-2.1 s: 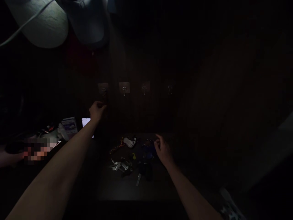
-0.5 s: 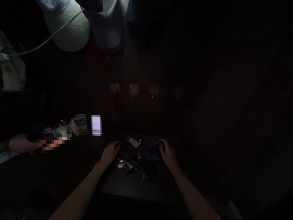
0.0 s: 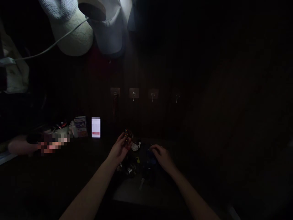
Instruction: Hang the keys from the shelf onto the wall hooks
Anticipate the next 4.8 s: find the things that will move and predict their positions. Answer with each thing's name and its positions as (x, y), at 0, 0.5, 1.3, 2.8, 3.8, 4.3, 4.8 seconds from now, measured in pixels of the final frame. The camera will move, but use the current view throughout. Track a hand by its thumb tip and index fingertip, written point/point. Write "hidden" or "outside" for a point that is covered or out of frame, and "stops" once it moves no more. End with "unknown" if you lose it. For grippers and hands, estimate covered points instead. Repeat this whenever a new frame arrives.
keychain with orange-brown strap: (128, 136) (129, 138) (137, 147) (124, 118) (113, 108) (115, 107) (117, 108)
left hand: (126, 138)/(125, 132) (128, 137)/(125, 132) (130, 152)/(131, 147) (122, 112)/(123, 113) (115, 96)/(115, 96) (117, 97)/(117, 96) (117, 99)/(117, 98)
right hand: (153, 149)/(149, 149) (140, 156)/(139, 152) (150, 142)/(149, 141) (151, 147)/(149, 146) (157, 151)/(154, 152) stops

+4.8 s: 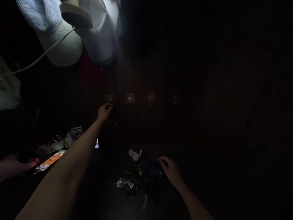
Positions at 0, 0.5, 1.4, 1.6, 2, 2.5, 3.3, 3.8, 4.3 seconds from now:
keychain with white charm: (135, 155) (135, 155) (135, 155) (135, 155) (138, 155) (131, 157) (114, 157) stops
left hand: (112, 107)/(113, 105) (108, 113)/(107, 104) (117, 141)/(116, 132) (125, 150)/(125, 140) (135, 162)/(138, 156) (125, 162)/(125, 162) (138, 160)/(141, 158) (126, 157)/(129, 156) (141, 163)/(144, 161)
right hand: (160, 160)/(156, 161) (160, 160)/(157, 161) (162, 160)/(159, 160) (165, 159)/(162, 158) (168, 157)/(165, 155) (166, 158)/(163, 156) (165, 159)/(162, 158) (166, 159)/(161, 158) (153, 165)/(148, 159)

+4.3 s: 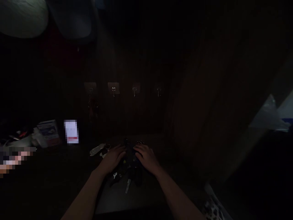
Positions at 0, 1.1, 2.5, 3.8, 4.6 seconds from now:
small key with black fob: (127, 143) (123, 146) (116, 119) (110, 106) (114, 106)
left hand: (125, 152)/(128, 150) (119, 147)/(119, 145) (109, 143)/(108, 139) (109, 143)/(110, 140) (111, 144)/(111, 141)
right hand: (136, 153)/(132, 148) (130, 147)/(127, 150) (119, 109)/(121, 109) (119, 106)/(117, 104) (141, 130)/(138, 128)

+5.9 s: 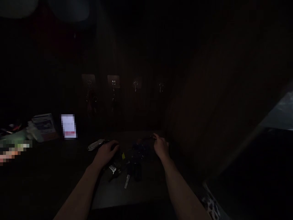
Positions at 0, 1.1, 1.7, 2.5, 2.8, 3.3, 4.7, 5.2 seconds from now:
black car key bunch with silver blade: (133, 172) (133, 172) (133, 172) (134, 169) (135, 157) (135, 151) (120, 145) (118, 144)
dark blue keychain: (143, 149) (143, 149) (139, 152) (151, 140) stops
left hand: (118, 146)/(120, 145) (112, 143)/(114, 139) (118, 145)/(120, 145) (117, 146)/(120, 141) (117, 146)/(120, 142) (116, 144)/(119, 141) (117, 137)/(122, 142) (112, 134)/(123, 136)
right hand: (157, 141)/(152, 134) (158, 140)/(157, 136) (140, 146)/(137, 145) (133, 152)/(132, 154) (138, 146)/(134, 143) (135, 147)/(132, 146) (128, 137)/(124, 133) (122, 134)/(120, 134)

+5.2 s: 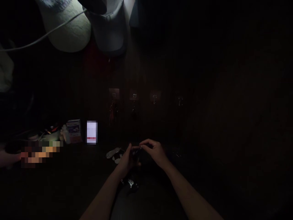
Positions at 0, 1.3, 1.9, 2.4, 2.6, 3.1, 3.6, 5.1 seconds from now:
black car key bunch with silver blade: (136, 156) (137, 110) (135, 111) stops
dark blue keychain: (173, 155) (173, 155) (173, 155) (173, 155) (173, 155) (173, 155) (173, 155) (174, 162)
left hand: (132, 144)/(141, 148) (120, 142)/(124, 144) (120, 142)/(125, 143) (120, 142)/(124, 144) (119, 142)/(123, 144) (117, 144)/(119, 142) (127, 156)/(133, 152) (134, 156)/(134, 158)
right hand: (142, 145)/(140, 145) (136, 100)/(136, 101) (136, 106)/(136, 104) (142, 123)/(142, 121) (146, 136)/(145, 134) (143, 163)/(137, 160) (141, 165)/(136, 161) (181, 155)/(175, 151)

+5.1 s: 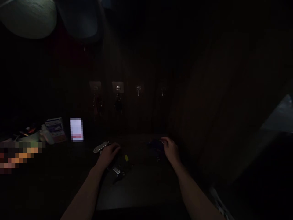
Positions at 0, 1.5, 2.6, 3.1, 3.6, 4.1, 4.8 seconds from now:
keychain with white charm: (101, 147) (101, 147) (103, 152) (104, 152) (108, 146) (124, 149) (130, 144)
left hand: (121, 148)/(121, 149) (93, 142)/(93, 138) (97, 149)/(94, 150) (102, 148)/(101, 148) (107, 138)/(106, 139) (123, 135)/(122, 136) (126, 132)/(127, 133)
right hand: (165, 141)/(159, 139) (162, 139)/(157, 142) (159, 141)/(155, 145) (159, 140)/(155, 145) (147, 139)/(143, 145) (127, 135)/(125, 137) (131, 128)/(129, 133)

